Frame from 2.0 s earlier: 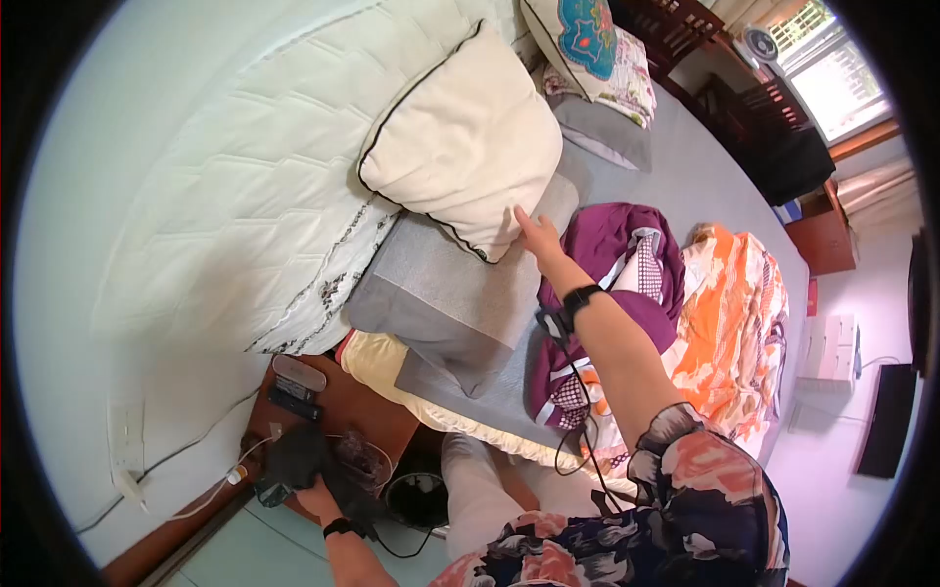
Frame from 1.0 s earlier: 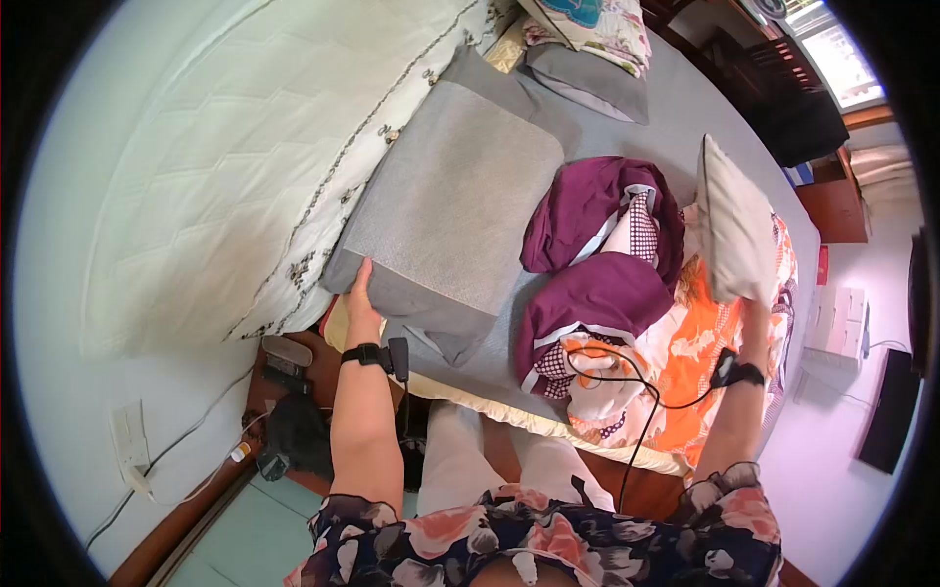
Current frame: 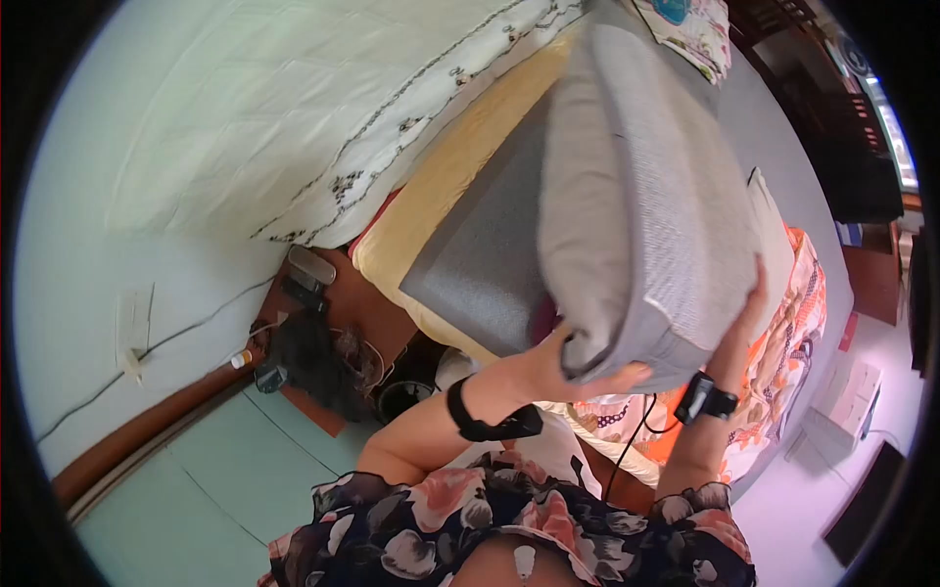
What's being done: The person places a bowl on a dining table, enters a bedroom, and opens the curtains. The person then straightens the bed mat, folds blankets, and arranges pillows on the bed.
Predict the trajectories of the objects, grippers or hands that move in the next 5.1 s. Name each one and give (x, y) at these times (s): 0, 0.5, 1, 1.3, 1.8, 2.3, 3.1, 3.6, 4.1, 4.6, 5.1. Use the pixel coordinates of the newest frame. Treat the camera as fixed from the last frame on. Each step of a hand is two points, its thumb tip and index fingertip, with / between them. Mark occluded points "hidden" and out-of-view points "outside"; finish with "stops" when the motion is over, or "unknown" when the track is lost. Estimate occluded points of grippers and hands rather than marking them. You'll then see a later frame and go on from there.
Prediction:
gray pillow with woven cover: (646, 213) (731, 298) (741, 260) (741, 260) (741, 260) (741, 260) (741, 260) (708, 265) (673, 267) (718, 288) (773, 391)
gray bed mat: (485, 249) (485, 249) (522, 178) (533, 100) (446, 186) (430, 173) (462, 181) (464, 202) stops
left hand: (628, 373)/(636, 337) (645, 314)/(635, 294) (435, 255)/(418, 252) (466, 292)/(466, 292) (424, 254)/(408, 260) (371, 220)/(360, 225) (356, 236)/(346, 241) (541, 300)/(510, 268) (579, 280)/(574, 282) (640, 321)/(635, 325) (657, 410)/(661, 372)
right hand: (759, 263)/(746, 250) (775, 351)/(770, 356) (529, 216)/(528, 211) (513, 127)/(538, 145) (542, 100)/(545, 111) (479, 76)/(490, 83) (525, 278)/(520, 251) (606, 323)/(614, 295) (696, 340)/(691, 333) (770, 352)/(768, 344) (836, 448)/(841, 436)

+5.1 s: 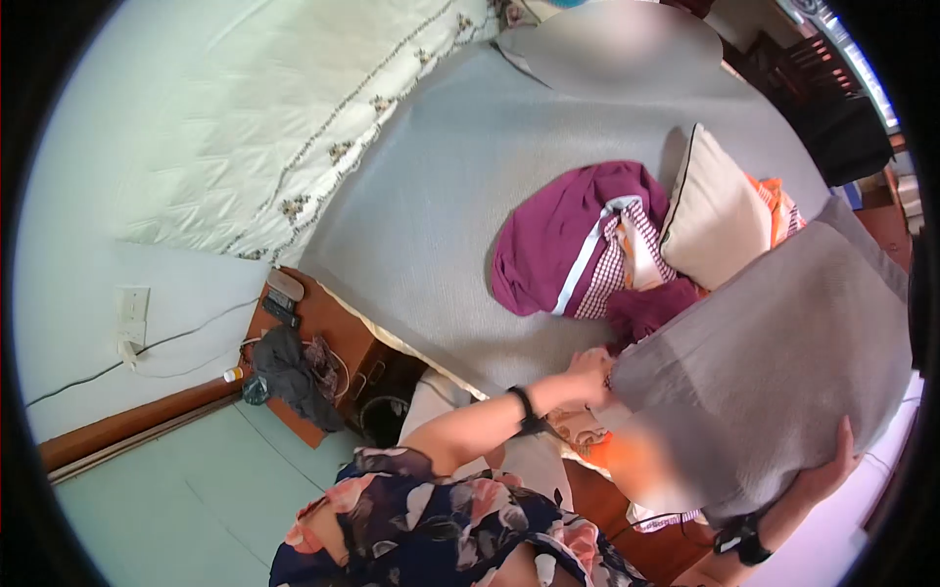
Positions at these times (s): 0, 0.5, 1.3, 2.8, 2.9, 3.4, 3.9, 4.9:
gray pillow with woven cover: (764, 367) (486, 206) (443, 165) stops
orange and purple patterned blanket: (632, 271) (632, 271) (632, 271) (781, 466) (773, 470) (787, 459) stops
yellow quilted mattress cover: (404, 349) (404, 349) (404, 349) (404, 349) (404, 349) (404, 349) (802, 461) (813, 435)
left hand: (614, 402)/(617, 360) (346, 296)/(360, 283) (472, 332)/(466, 340) (810, 494)/(806, 495) (785, 496)/(776, 502) (750, 527)/(753, 510) (763, 515)/(761, 508) (783, 495)/(784, 492)
right hand: (851, 414)/(858, 399) (548, 272)/(558, 239) (621, 500)/(616, 499) (724, 583)/(723, 580) (737, 578)/(736, 575) (767, 575)/(765, 574) (808, 525)/(807, 523) (820, 428)/(820, 431)

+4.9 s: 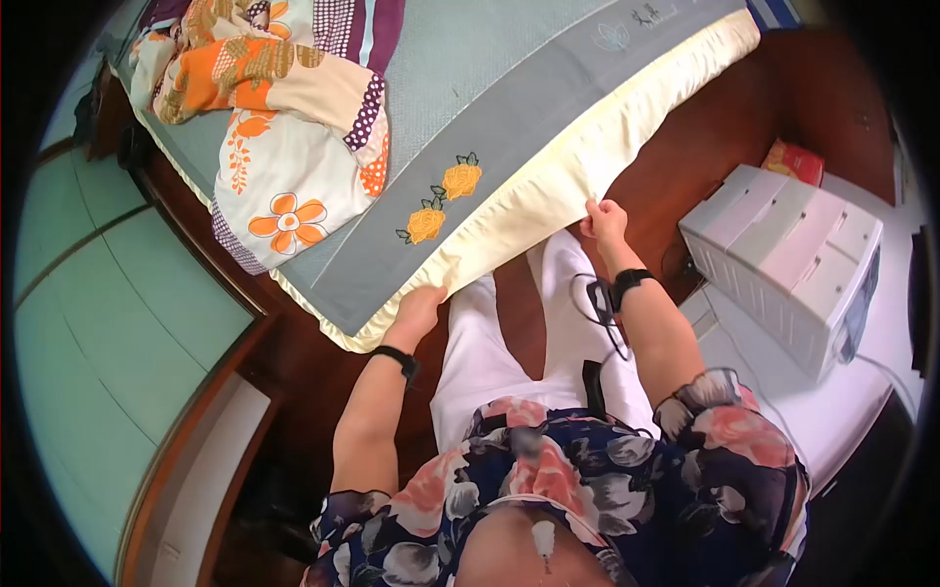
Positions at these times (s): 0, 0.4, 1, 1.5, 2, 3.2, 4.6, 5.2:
gray bed mat: (470, 73) (484, 31) (439, 70) outside outside stops
yellow quilted mattress cover: (551, 191) outside stops
left hand: (431, 296)/(439, 292) (385, 272)/(396, 276) (365, 293)/(371, 295) (364, 289)/(373, 287) (502, 122)/(511, 123) (709, 15)/(688, 12) unknown
right hand: (588, 192)/(590, 203) (591, 93)/(591, 102) (593, 92)/(603, 103) (608, 107)/(616, 117) (732, 112)/(726, 121) unknown

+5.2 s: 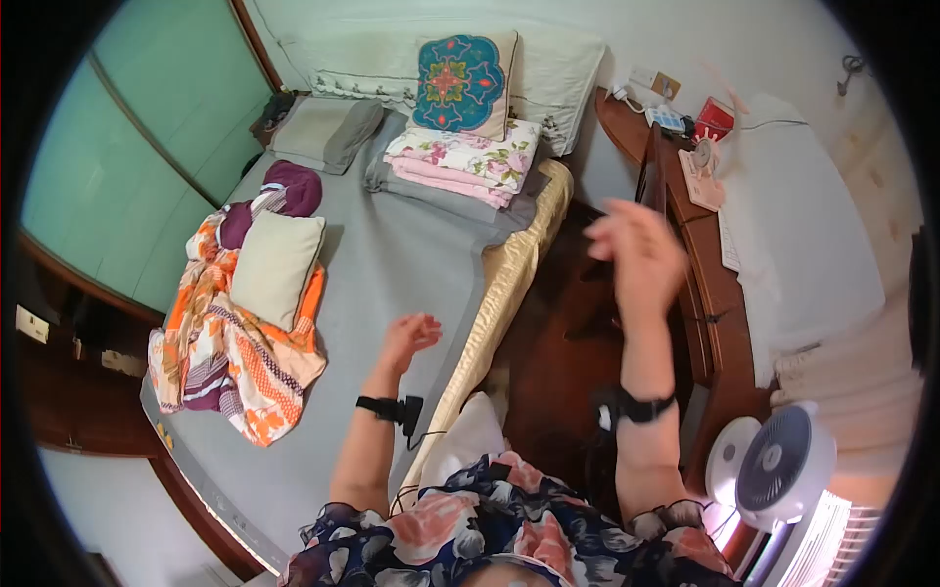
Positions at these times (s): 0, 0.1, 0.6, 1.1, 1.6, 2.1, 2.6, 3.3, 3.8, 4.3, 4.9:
gray bed mat: (374, 308) (374, 308) (374, 308) (374, 308) (372, 260) (369, 264) (360, 265) (391, 217) (274, 435) stops
yellow quilted mattress cover: (507, 286) (507, 286) (507, 286) (542, 317) (245, 539) stops
gray pillow: (441, 201) (441, 201) (441, 201) (441, 205) (439, 209) (427, 184) (425, 198) (423, 216) (418, 215) (417, 204) (417, 204)
folded pink floral quilt: (463, 158) (463, 158) (463, 158) (463, 158) (471, 167) (464, 154) (455, 181) (458, 180) (450, 179) (444, 171) (444, 171)
teal embroidered cushion: (461, 85) (461, 85) (461, 85) (461, 85) (466, 95) (460, 100) (457, 106) (453, 116) (444, 96) stops
left hand: (424, 308)/(432, 315) (436, 262)/(446, 269) (473, 208)/(480, 214) (442, 186)/(452, 196) (435, 182)/(440, 182) (435, 164)/(438, 163) (417, 199)/(421, 199) (428, 198)/(434, 201) (434, 207)/(435, 218) (429, 289)/(415, 286) (431, 323)/(428, 333)
right hand: (623, 214)/(611, 204) (561, 209)/(556, 217) (539, 208)/(539, 212) (549, 193)/(552, 195) (541, 183)/(556, 175) (543, 183)/(539, 179) (555, 182)/(563, 185) (536, 177)/(543, 182) (514, 174)/(519, 167) (472, 195)/(462, 176) (469, 202)/(462, 185)

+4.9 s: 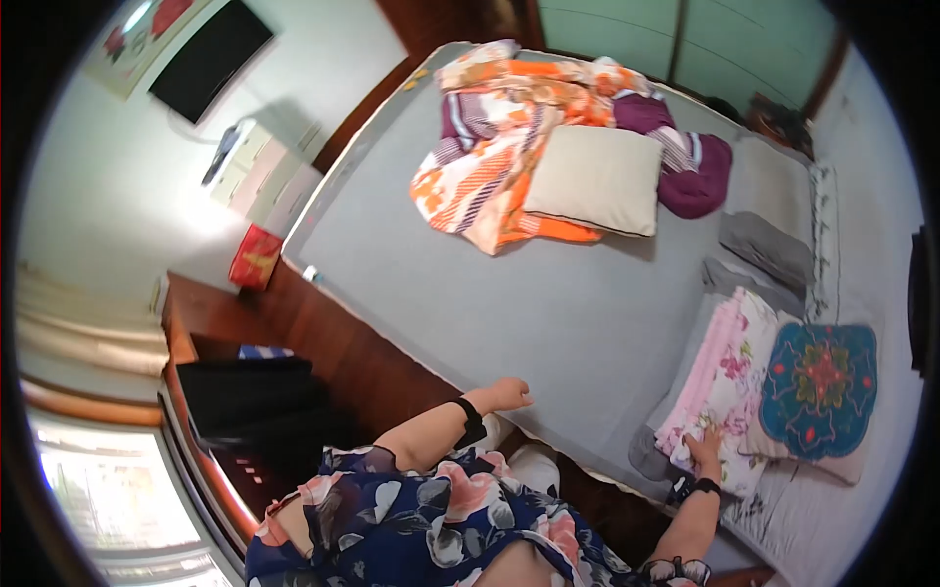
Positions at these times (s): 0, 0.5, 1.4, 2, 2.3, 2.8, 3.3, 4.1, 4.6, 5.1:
orange and purple patterned blanket: (514, 139) (514, 139) (514, 139) (514, 139) (514, 139) (514, 139) (514, 139) (531, 124) (507, 62) (508, 24)
left hand: (529, 397)/(522, 390) (429, 365)/(427, 366) (256, 299)/(262, 302) (220, 256)/(224, 259) (228, 221)/(231, 222) (264, 157)/(269, 158) (318, 88)/(320, 90) (397, 26)/(400, 28) (448, 9)/(449, 13) outside/(500, 2)
right hand: (683, 433)/(710, 418) (594, 451)/(603, 448) (350, 287)/(362, 287) (293, 234)/(302, 221) (287, 241)/(306, 231) (302, 188)/(306, 194) (341, 103)/(345, 106) (441, 93)/(442, 105) (454, 9)/(458, 10) outside

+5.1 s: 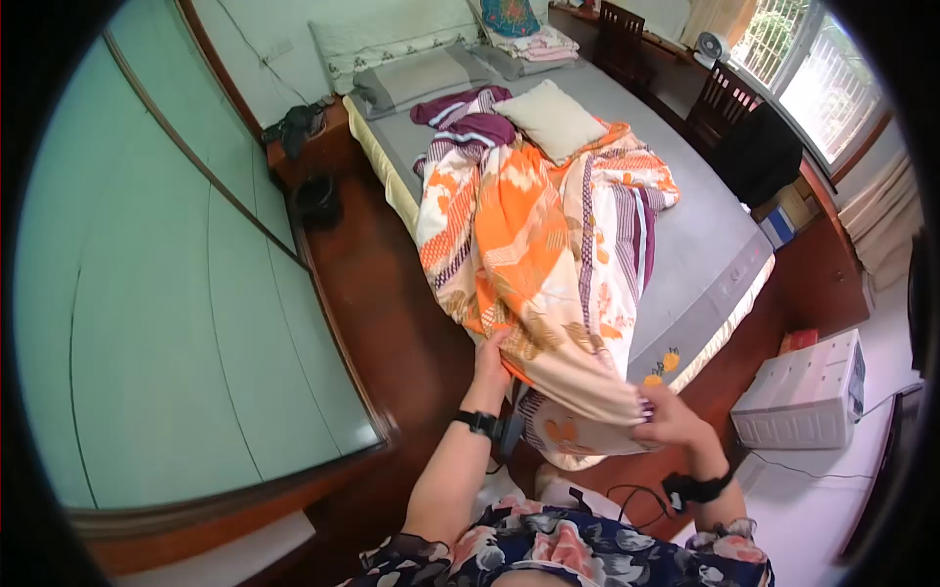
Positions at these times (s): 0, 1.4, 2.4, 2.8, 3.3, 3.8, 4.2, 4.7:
cream cushion with dark piping: (551, 119) (551, 119) (552, 125) (540, 110) (526, 71) (527, 52) stops
orange and purple patterned blanket: (536, 249) (508, 142) (491, 185) (497, 172) (485, 143) (476, 96) (499, 126) (491, 154)
left hand: (505, 325)/(506, 316) (458, 130)/(466, 138) (392, 134)/(394, 142) (410, 118)/(410, 128) (423, 119)/(419, 128) (423, 84)/(419, 90) (408, 77)/(408, 85) (451, 46)/(462, 53)
right hand: (634, 430)/(621, 403) (636, 204)/(669, 228) (555, 134)/(570, 152) (537, 119)/(535, 128) (545, 31)/(548, 37) (487, 103)/(516, 101) (446, 78)/(450, 79) (390, 80)/(391, 76)

